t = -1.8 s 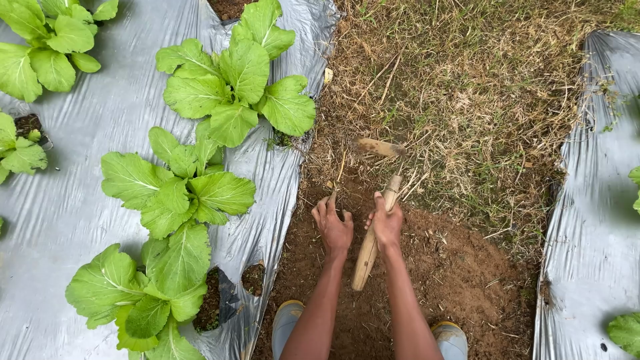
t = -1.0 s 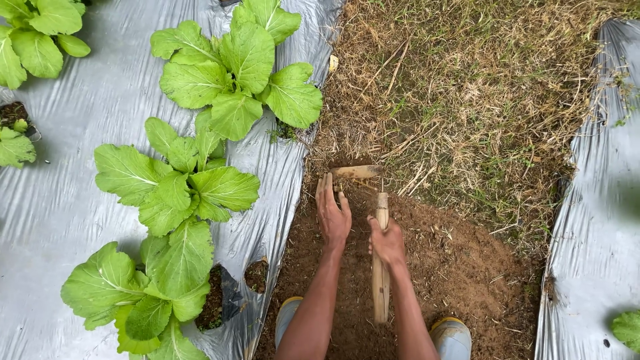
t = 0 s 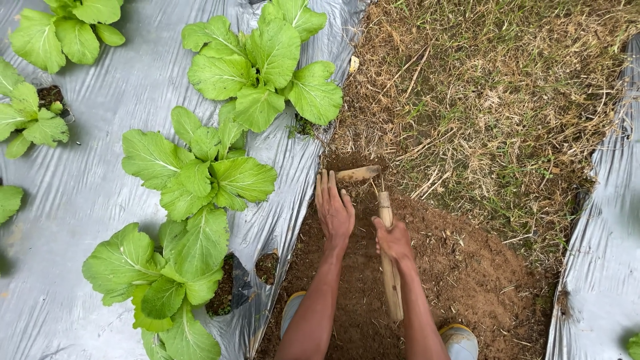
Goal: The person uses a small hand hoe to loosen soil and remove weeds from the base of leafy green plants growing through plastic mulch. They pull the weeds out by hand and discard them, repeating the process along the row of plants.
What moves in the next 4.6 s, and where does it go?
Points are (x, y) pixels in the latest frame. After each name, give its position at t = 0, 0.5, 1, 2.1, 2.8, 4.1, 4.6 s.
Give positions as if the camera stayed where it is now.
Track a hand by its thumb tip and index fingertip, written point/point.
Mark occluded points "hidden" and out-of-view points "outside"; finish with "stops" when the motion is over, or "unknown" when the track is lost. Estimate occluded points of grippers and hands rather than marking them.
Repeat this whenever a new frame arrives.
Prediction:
small hand hoe with wooden handle: (387, 232) (381, 218) (378, 230) (375, 233) (372, 231) (375, 230) (379, 235)
left hand: (340, 192)/(332, 172) (330, 206)/(335, 193) (331, 207)/(327, 190) (322, 195)/(316, 190) (325, 197)/(327, 193) stops
right hand: (374, 220)/(377, 226) (370, 210)/(374, 212) (366, 222)/(367, 226) (366, 228)/(366, 231) (364, 230)/(366, 234) (366, 218)/(364, 224) (369, 227)/(369, 232)

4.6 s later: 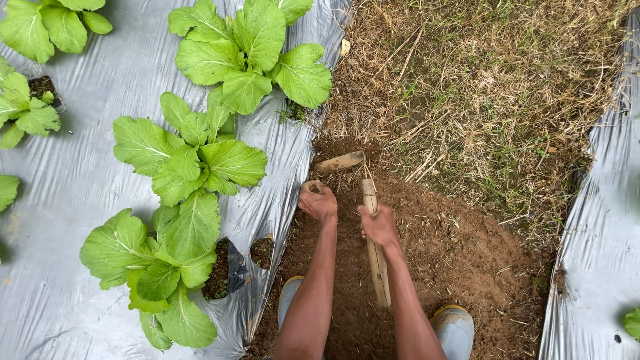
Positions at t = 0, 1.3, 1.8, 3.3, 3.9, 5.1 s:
small hand hoe with wooden handle: (373, 218) (382, 224) (386, 208) (395, 219) (394, 213) (399, 202)
left hand: (318, 182)/(321, 185) (370, 188)/(366, 181) (353, 180)/(354, 173) (371, 170)/(372, 168) (359, 184)/(360, 178) (300, 132)/(288, 127)
right hand: (362, 210)/(363, 216) (384, 210)/(382, 221) (372, 196)/(368, 209) (392, 201)/(389, 209) (390, 194)/(389, 203) (350, 114)/(356, 119)

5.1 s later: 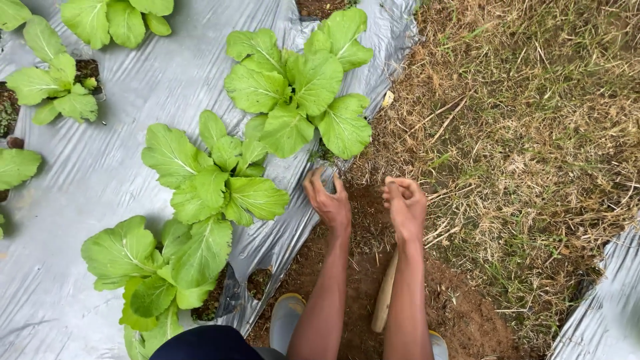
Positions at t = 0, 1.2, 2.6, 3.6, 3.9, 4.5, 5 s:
bushy green weed clump: (323, 153) (323, 153) (341, 148) (339, 153) (341, 151) (334, 147) (337, 144)
left hand: (332, 175)/(323, 167) (368, 135)/(356, 125) (344, 148)/(338, 139) (340, 152)/(336, 143) (343, 153)/(338, 143) (338, 150)/(337, 150) (344, 149)/(339, 151)
right hand: (387, 178)/(390, 182) (374, 105)/(366, 100) (356, 152)/(345, 136) (352, 148)/(345, 141) (355, 146)/(347, 141) (350, 153)/(345, 150) (352, 151)/(347, 148)

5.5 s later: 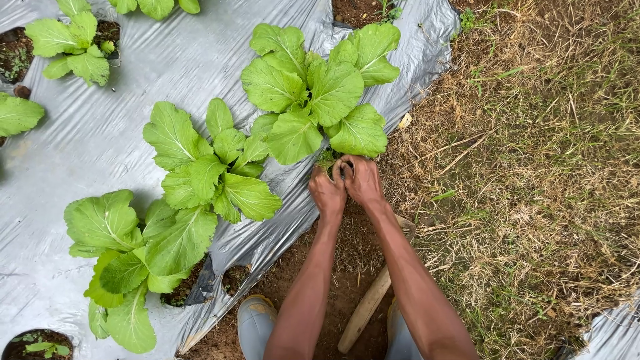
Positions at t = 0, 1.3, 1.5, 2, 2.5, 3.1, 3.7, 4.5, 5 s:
bushy green weed clump: (327, 160) (348, 179) (342, 219) (351, 246) stops
left hand: (343, 164)/(330, 171) (324, 169)/(329, 169) (334, 165)/(327, 158) (337, 171)/(332, 160) (335, 171)/(333, 162) (334, 169)/(334, 162) (325, 173)/(326, 168) (321, 176)/(324, 175) (319, 176)/(322, 175)
right hand: (344, 168)/(341, 163) (368, 195)/(367, 190) (365, 228)/(358, 219) (348, 164)/(349, 147) (341, 159)/(347, 156) (346, 169)/(346, 162) (340, 184)/(339, 174) (342, 172)/(343, 162) (342, 181)/(339, 171)

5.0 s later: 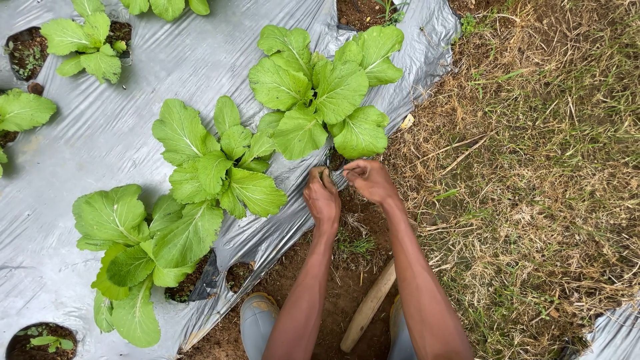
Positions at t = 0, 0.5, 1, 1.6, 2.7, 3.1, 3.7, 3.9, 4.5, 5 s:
small green weed tuft: hidden hidden hidden hidden hidden hidden hidden (368, 137) (379, 143) (385, 157)
left hand: (325, 173)/(328, 172) (334, 181)/(334, 177) (334, 181)/(335, 176) (330, 178)/(330, 171) (329, 153)/(331, 152) (339, 166)/(342, 161) (358, 157)/(368, 143) (343, 141)/(352, 124) (345, 150)/(347, 123) (344, 155)/(348, 135)
right hand: (347, 177)/(344, 169) (338, 171)/(337, 169) (335, 172)/(334, 166) (346, 181)/(337, 173) (353, 142)/(350, 145) (373, 137)/(370, 138) (377, 152)/(380, 142) (378, 155)/(379, 136) (364, 142)/(366, 141) (377, 168)/(376, 163)

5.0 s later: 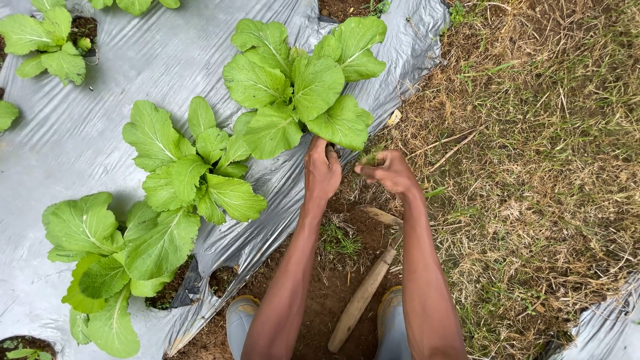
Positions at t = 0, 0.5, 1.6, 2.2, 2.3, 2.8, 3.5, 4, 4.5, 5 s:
small green weed tuft: (369, 158) (327, 203) hidden hidden hidden hidden hidden hidden hidden hidden
left hand: (328, 156)/(331, 135) (314, 164)/(320, 149) (315, 185)/(323, 173) (318, 185)/(324, 177) stops
right hand: (360, 170)/(360, 164) (340, 181)/(343, 171) (336, 175)/(334, 163) (334, 158)/(337, 157) (336, 160)/(336, 159) (334, 163)/(335, 158) (321, 155)/(324, 168) (333, 186)/(329, 177) (322, 172)/(325, 162) (331, 169)/(329, 166)

